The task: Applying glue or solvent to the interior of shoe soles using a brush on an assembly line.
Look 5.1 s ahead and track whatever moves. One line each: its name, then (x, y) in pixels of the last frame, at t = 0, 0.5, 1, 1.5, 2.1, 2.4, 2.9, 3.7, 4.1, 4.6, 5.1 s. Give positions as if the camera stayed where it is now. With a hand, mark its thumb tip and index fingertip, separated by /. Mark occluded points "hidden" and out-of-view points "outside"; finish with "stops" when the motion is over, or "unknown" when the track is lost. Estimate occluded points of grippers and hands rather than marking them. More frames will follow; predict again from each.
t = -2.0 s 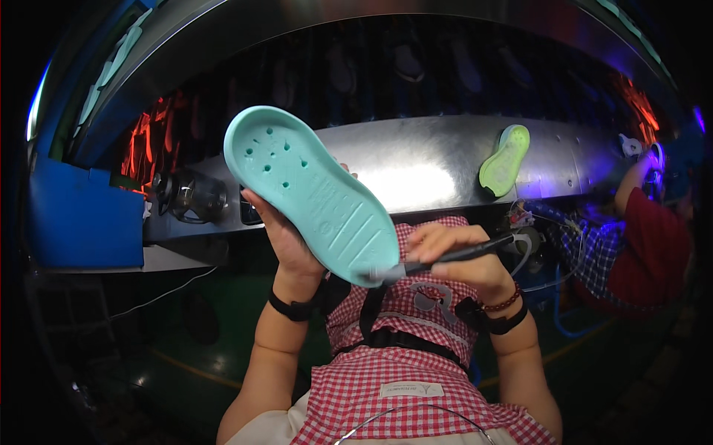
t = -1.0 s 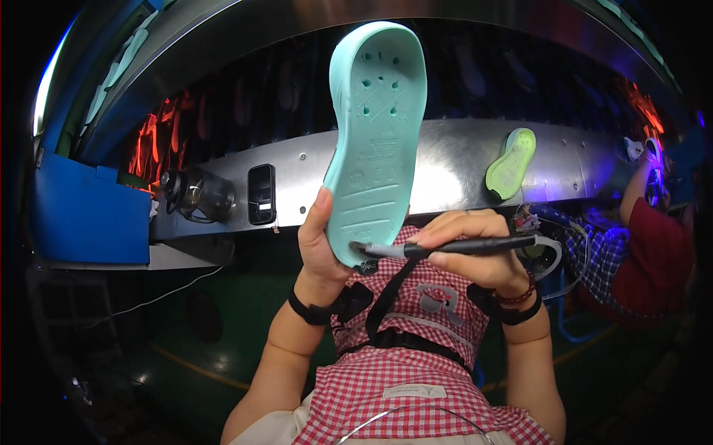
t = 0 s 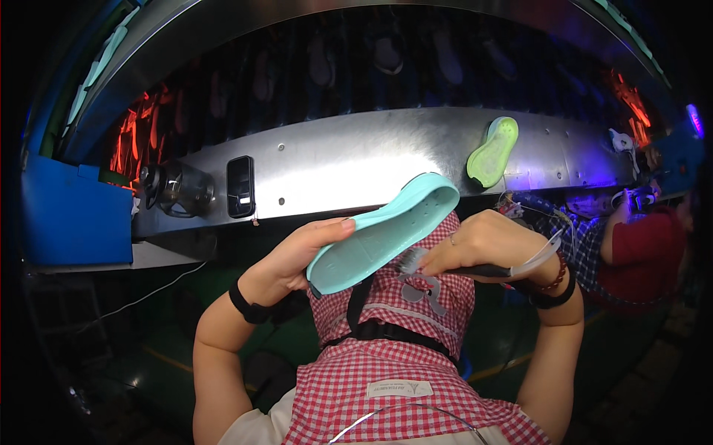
black-handled glue brush: (457, 267) (412, 236) (408, 214) (393, 196) (458, 193) (450, 198) (454, 203) (411, 176) (385, 238) (404, 250) (413, 248)
turquoise shoe sole: (383, 235) (381, 198) (366, 176) (355, 189) (135, 31) (125, 30) stops
turquoise shoe sole: hidden hidden hidden hidden outside outside outside (369, 221) (344, 205) (351, 220) (310, 194)
left hand: (353, 220)/(372, 229) (339, 200)/(369, 196) (321, 190)/(350, 179) (325, 197)/(352, 188) (95, 85)/(123, 36) outside outside (316, 190)/(378, 184) (297, 194)/(341, 175) (298, 193)/(358, 182) (243, 198)/(308, 155)
right hand: (449, 274)/(429, 266) (409, 246)/(395, 232) (401, 216)/(394, 202) (382, 195)/(380, 179) (480, 197)/(468, 184) (464, 200)/(453, 186) (459, 212)/(459, 195) (407, 175)/(402, 164) (377, 243)/(369, 227) (385, 266)/(373, 251) (400, 263)/(388, 243)

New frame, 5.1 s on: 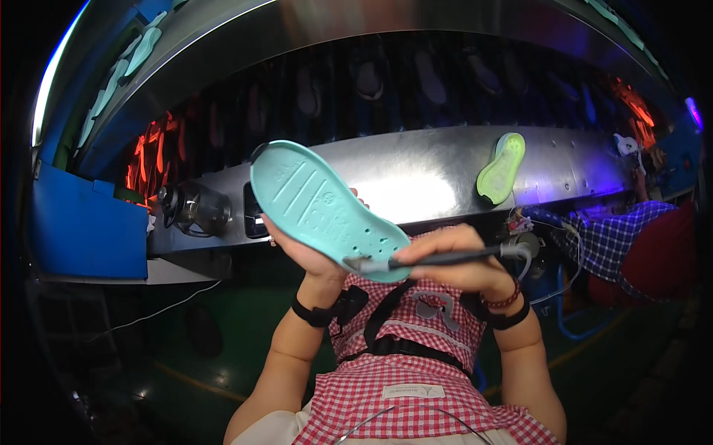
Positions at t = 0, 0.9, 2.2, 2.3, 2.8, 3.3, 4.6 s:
black-handled glue brush: (426, 260) (428, 284) (463, 287) (456, 271) (423, 296) (434, 246) (432, 236)
turquoise shoe sole: (328, 212) (384, 189) (367, 232) (346, 224) (340, 218) (333, 211) (366, 150)
left hand: (263, 217)/(325, 176) (329, 223)/(374, 205) (297, 229)/(341, 213) (284, 201)/(339, 185) unknown
right hand: (414, 276)/(401, 256) (419, 297)/(409, 281) (454, 302)/(447, 286) (449, 286)/(443, 263) (415, 302)/(407, 291) (422, 260)/(413, 239) (422, 253)/(413, 231)

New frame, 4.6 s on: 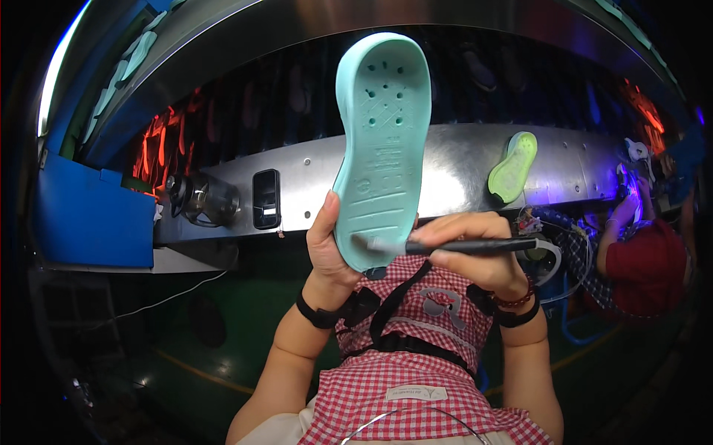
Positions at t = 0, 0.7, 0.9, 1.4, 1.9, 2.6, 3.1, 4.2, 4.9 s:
black-handled glue brush: (443, 246) (460, 289) (451, 296) (466, 259) (444, 222) (500, 212) (488, 215) (489, 216) (504, 196)
turquoise shoe sole: (381, 156) (422, 230) (417, 245) (396, 240) (403, 209) (261, 89) (160, 30) stops
left hand: (328, 190)/(376, 167) (385, 213)/(412, 219) (389, 231)/(407, 242) (368, 229)/(388, 235) (368, 213)/(391, 208) (194, 118)/(249, 86) (207, 3)/(203, 4) outside (325, 2)/outside
right hand: (433, 262)/(425, 240) (450, 301)/(435, 295) (453, 302)/(435, 302) (472, 267)/(452, 259) (440, 221)/(431, 211) (508, 219)/(499, 203) (493, 217)/(487, 207) (495, 215)/(488, 210) (503, 202)/(506, 188)

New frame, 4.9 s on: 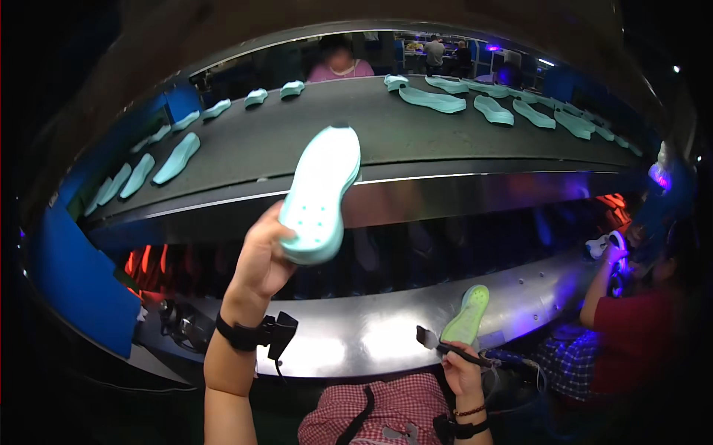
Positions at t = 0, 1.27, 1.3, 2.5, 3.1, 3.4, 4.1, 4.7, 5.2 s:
black-handled glue brush: (451, 349) (373, 357) (370, 365) (386, 415) (379, 398) (383, 410) (402, 419) (381, 385) (379, 391)
turquoise shoe sole: (321, 195) (357, 380) (357, 379) (306, 358) (341, 346) (366, 364) (344, 394) (322, 376) (317, 377)
left hand: (295, 218)/(303, 201) (320, 360)/(360, 355) (319, 360)/(358, 354) (258, 348)/(308, 328) (308, 365)/(351, 351) (335, 366)/(362, 363) (320, 378)/(346, 381) (281, 346)/(337, 339) (273, 352)/(324, 340)
right hand: (450, 354)/(453, 342) (365, 362)/(363, 352) (361, 367)/(358, 357) (378, 426)/(370, 416) (380, 405)/(374, 393) (376, 420)/(366, 408) (402, 427)/(391, 422) (370, 392)/(365, 379) (368, 399)/(362, 384)

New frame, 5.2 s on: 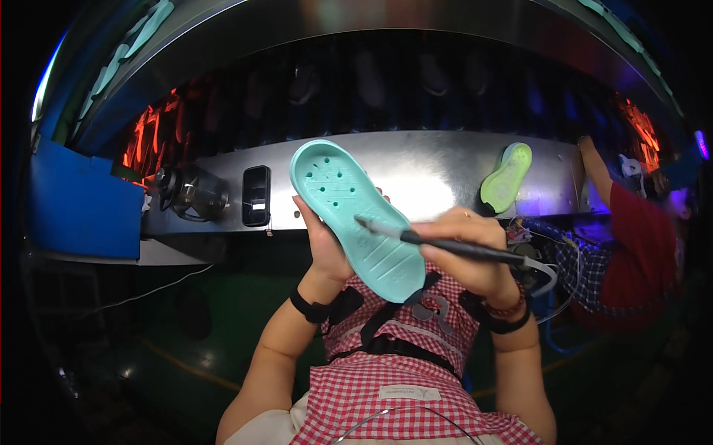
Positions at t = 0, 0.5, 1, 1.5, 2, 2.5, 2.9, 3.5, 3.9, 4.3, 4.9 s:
black-handled glue brush: (439, 243) (437, 288) (431, 269) (436, 255) (443, 293) (462, 279) (459, 259) (436, 251) (484, 214) (493, 212) (487, 213)
turquoise shoe sole: (359, 221) (319, 198) (358, 164) (377, 150) (412, 228) (398, 245) (388, 222) (384, 192) outside (165, 13) (165, 13)
left hand: (293, 196)/(359, 174) (242, 190)/(305, 152) (300, 195)/(363, 166) (314, 182)/(363, 160) (378, 210)/(401, 216) (373, 225)/(389, 236) (355, 212)/(383, 211) (346, 196)/(374, 188) (138, 40)/(172, 15) outside outside
right hand: (423, 254)/(418, 231) (428, 308)/(419, 293) (426, 280)/(417, 266) (421, 276)/(412, 260) (439, 302)/(421, 295) (460, 285)/(444, 281) (455, 276)/(440, 253) (432, 264)/(426, 245) (495, 217)/(485, 205) stops

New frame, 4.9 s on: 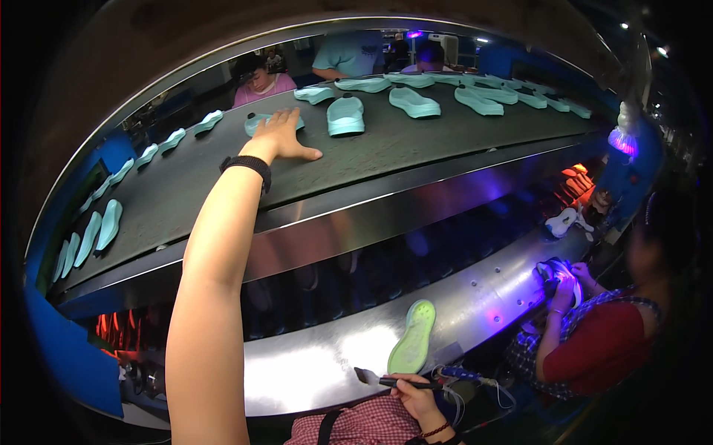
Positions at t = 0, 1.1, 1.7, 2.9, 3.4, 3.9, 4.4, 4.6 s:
black-handled glue brush: (393, 382) (380, 395) (370, 390) outside (313, 428) outside (318, 441) outside
turquoise shoe sole: (271, 122) (157, 189) (185, 361) (277, 412) (287, 421) (238, 408) (234, 401) (267, 397)
turquoise shoe sole: (345, 115) (185, 189) (169, 201) hidden hidden hidden hidden hidden
left hand: (313, 159)/(294, 109) (184, 201)/(174, 188) (160, 389)/(182, 360) (245, 398)/(281, 390) (248, 403)/(289, 394) (197, 406)/(227, 379) (204, 409)/(240, 384) (239, 414)/(272, 401)
right hand: (399, 382)/(392, 375) (384, 394)/(379, 389) (373, 392)/(370, 380) outside/(312, 444) (307, 434)/(299, 424) outside outside/(307, 439) outside

